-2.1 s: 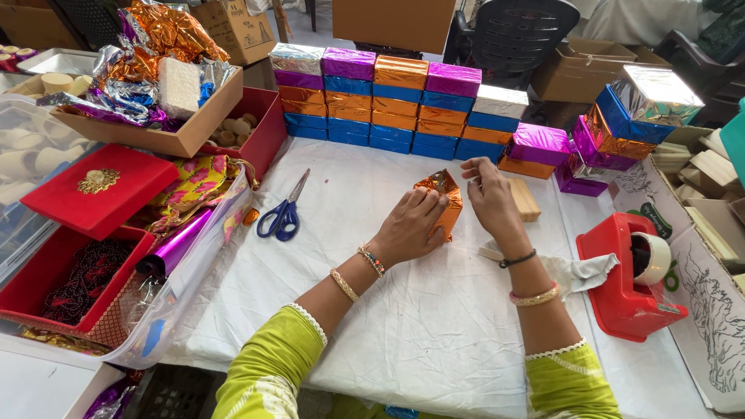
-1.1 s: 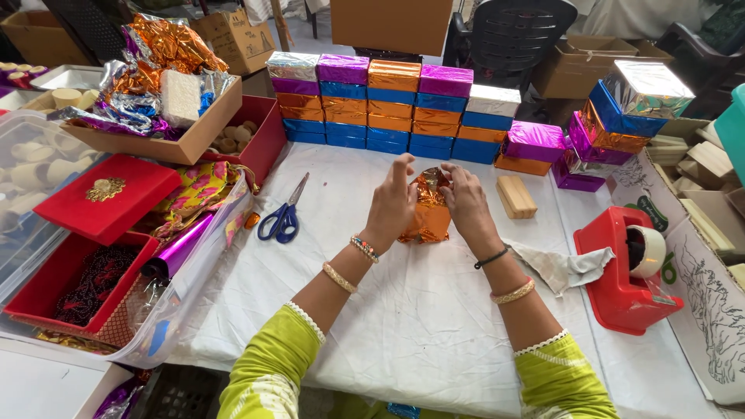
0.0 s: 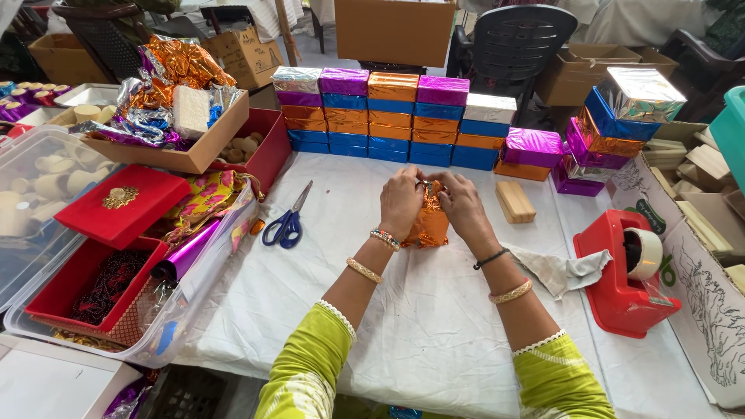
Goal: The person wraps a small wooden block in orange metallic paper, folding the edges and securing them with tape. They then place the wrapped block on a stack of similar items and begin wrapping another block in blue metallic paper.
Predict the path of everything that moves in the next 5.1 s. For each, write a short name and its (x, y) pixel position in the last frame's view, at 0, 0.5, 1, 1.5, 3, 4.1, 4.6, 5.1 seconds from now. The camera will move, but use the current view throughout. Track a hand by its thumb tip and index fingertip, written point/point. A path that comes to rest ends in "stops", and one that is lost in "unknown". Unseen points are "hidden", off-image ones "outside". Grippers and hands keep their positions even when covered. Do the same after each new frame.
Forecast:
left hand: (422, 184)/(420, 179) (420, 185)/(413, 175) (422, 185)/(422, 180) (417, 189)/(412, 173) (420, 189)/(415, 168) (422, 194)/(422, 190) (422, 201)/(424, 199) (412, 210)/(422, 199)
right hand: (438, 191)/(432, 178) (439, 194)/(427, 188) (438, 192)/(438, 175) (439, 192)/(437, 175) (437, 190)/(437, 180) (442, 197)/(438, 193) (437, 215)/(437, 200) (440, 214)/(441, 201)

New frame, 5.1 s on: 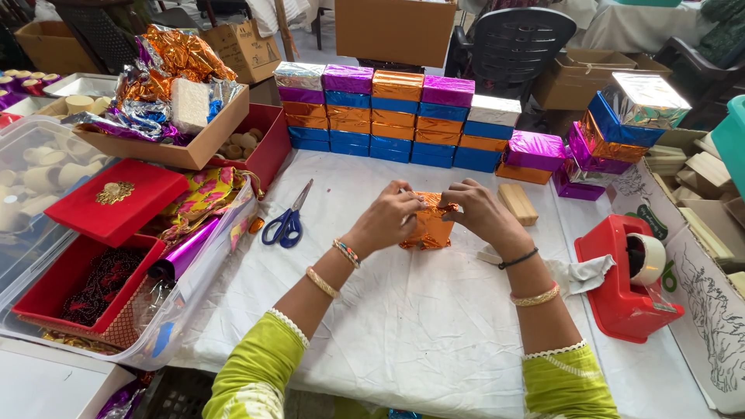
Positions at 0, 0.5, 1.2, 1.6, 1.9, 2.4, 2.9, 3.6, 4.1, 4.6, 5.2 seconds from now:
piece of clear tape: hidden hidden hidden hidden hidden (654, 290) (652, 301) (649, 334) (616, 338) hidden hidden
right hand: (441, 220)/(442, 206) (435, 216)/(437, 203) (511, 205)/(518, 197) (667, 294)/(673, 296) (652, 289)/(661, 296) (664, 294)/(668, 292) (672, 310)/(693, 310) (662, 320)/(663, 319) (633, 329)/(631, 330) (458, 197)/(462, 199) (429, 196)/(436, 198)

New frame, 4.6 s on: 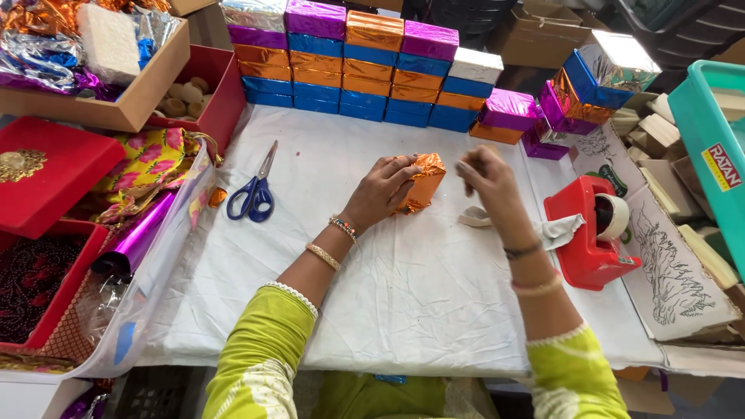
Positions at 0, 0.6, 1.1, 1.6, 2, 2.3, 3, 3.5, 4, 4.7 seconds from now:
block wrapped in orange foil: (421, 183) (419, 186) (421, 184) (413, 169) (411, 147) (422, 150) (424, 177) stops
left hand: (412, 182)/(418, 167) (412, 181)/(420, 165) (413, 183)/(422, 164) (402, 162)/(399, 144) (384, 151)/(367, 137) (401, 171)/(386, 147) (421, 163)/(420, 142) (413, 135)/(418, 137) (418, 182)/(437, 122) (429, 153)/(426, 147)
right hand: (459, 164)/(461, 166) (424, 161)/(431, 164) (429, 167)/(443, 154) (473, 154)/(463, 150) (447, 169)/(452, 135) (444, 158)/(466, 114) (436, 161)/(436, 136) (442, 147)/(439, 135) (440, 145)/(442, 136) (442, 160)/(445, 149)

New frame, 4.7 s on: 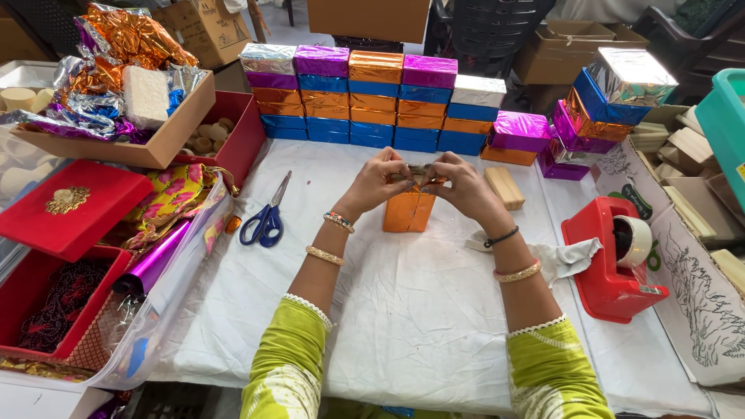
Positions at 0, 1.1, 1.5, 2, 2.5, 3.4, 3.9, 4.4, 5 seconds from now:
left hand: (412, 186)/(409, 180) (419, 184)/(420, 177) (418, 188)/(422, 189) (417, 188)/(421, 188) (418, 187)/(420, 183) (409, 177)/(409, 174) (395, 168)/(398, 145) (396, 134)/(400, 135) (390, 169)/(383, 173)
right hand: (423, 193)/(426, 181) (418, 174)/(426, 160) (445, 167)/(439, 162) (445, 158)/(445, 154) (428, 185)/(438, 165) (418, 189)/(415, 176) (417, 195)/(410, 177) (419, 195)/(414, 178) (423, 194)/(417, 176)

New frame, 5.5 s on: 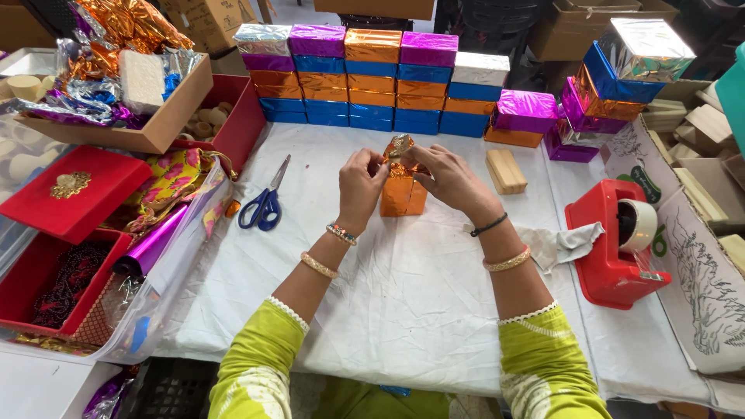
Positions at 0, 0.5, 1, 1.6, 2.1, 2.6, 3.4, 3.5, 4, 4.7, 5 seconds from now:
left hand: (388, 165)/(381, 162) (393, 161)/(391, 159) (386, 155)/(380, 152) (388, 162)/(387, 157) (391, 172)/(394, 163) (408, 192)/(402, 169) stops
right hand: (413, 174)/(406, 156) (412, 177)/(408, 160) (411, 175)/(406, 158) (410, 175)/(404, 159) (409, 175)/(403, 159) (424, 167)/(416, 146) (411, 136)/(406, 133) (421, 129)/(414, 127) (402, 157)/(412, 151) (403, 161)/(400, 155) (408, 165)/(400, 160)

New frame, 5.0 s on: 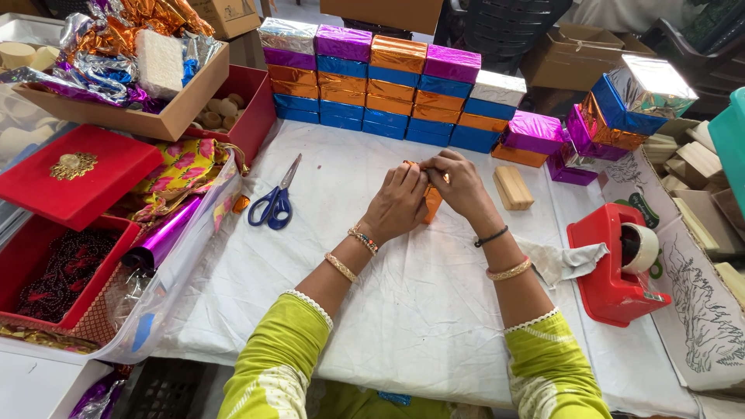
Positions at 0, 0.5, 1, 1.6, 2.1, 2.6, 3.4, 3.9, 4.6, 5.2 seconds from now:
left hand: (424, 198)/(424, 173) (413, 184)/(414, 153) (415, 185)/(415, 171) (378, 155)/(367, 137) (344, 163)/(328, 153) (417, 185)/(424, 168) (415, 185)/(422, 174) (416, 185)/(423, 173) (416, 188)/(418, 169) (417, 193)/(413, 173)
right hand: (429, 170)/(421, 164) (426, 184)/(419, 171) (424, 182)/(420, 175) (427, 180)/(424, 176) (426, 180)/(424, 178) (427, 181)/(424, 176) (432, 182)/(428, 171) (428, 194)/(422, 161) (431, 187)/(429, 160) (432, 170)/(433, 164)

